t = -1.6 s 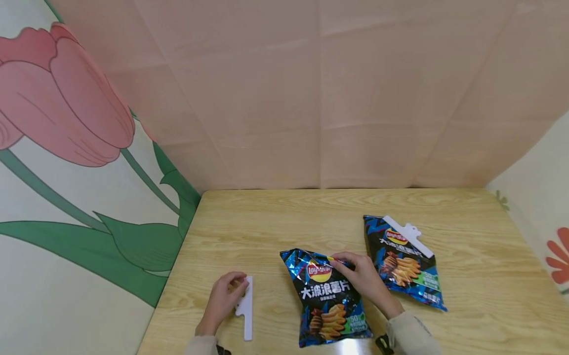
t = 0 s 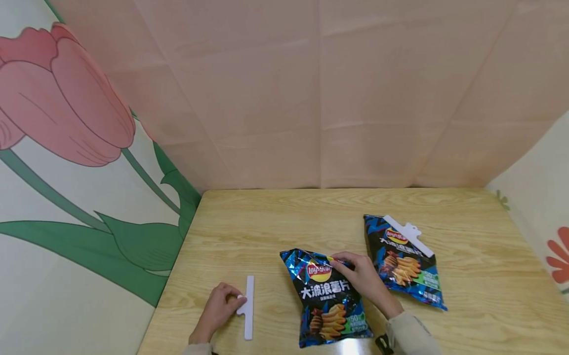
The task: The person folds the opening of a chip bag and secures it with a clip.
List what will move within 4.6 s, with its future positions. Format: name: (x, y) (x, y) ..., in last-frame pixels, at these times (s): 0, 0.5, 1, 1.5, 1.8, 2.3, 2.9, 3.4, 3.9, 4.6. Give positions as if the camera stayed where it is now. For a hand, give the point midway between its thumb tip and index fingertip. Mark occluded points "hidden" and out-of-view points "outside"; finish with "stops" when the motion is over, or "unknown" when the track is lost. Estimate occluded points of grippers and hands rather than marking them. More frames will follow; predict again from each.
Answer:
white plastic bag clip: (248, 308) (248, 301) (249, 298) (247, 291) (249, 282) (250, 274) (253, 266) (256, 257) (263, 251) (275, 250)
left hand: (255, 299) (255, 293) (257, 288) (257, 280) (258, 276) (260, 268) (262, 261) (265, 253) (273, 248) (283, 245)

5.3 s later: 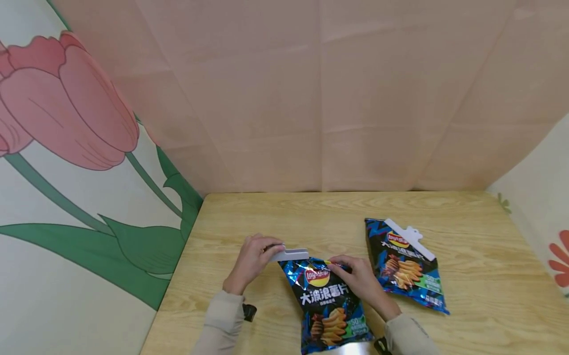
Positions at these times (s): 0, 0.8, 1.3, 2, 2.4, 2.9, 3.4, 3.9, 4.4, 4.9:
white plastic bag clip: (286, 254) (297, 258) (302, 260) (302, 260) (301, 261) (302, 261) (304, 262) (312, 265) (320, 267) (323, 269)
left hand: (295, 247) (308, 250) (315, 253) (316, 254) (315, 255) (315, 255) (318, 256) (326, 257) (333, 259) (337, 260)
right hand: (338, 264) (335, 265) (335, 265) (339, 266) (344, 268) (352, 276) stops

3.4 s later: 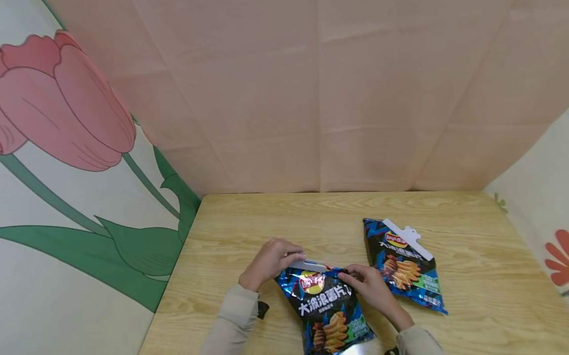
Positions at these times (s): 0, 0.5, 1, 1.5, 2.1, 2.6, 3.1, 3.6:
white plastic bag clip: (303, 263) (311, 266) (318, 268) (322, 270) (325, 270) (326, 267) (325, 257) (326, 244)
blue and black chip bag: (325, 310) (326, 310) (326, 310) (325, 310) (324, 309) (323, 307) (323, 299) (324, 281)
left hand: (317, 257) (324, 258) (332, 260) (336, 260) (340, 262) (339, 259) (338, 248) (328, 236)
right hand: (350, 275) (350, 276) (351, 272) (350, 272) (348, 275) (348, 274) (348, 266) (352, 252)

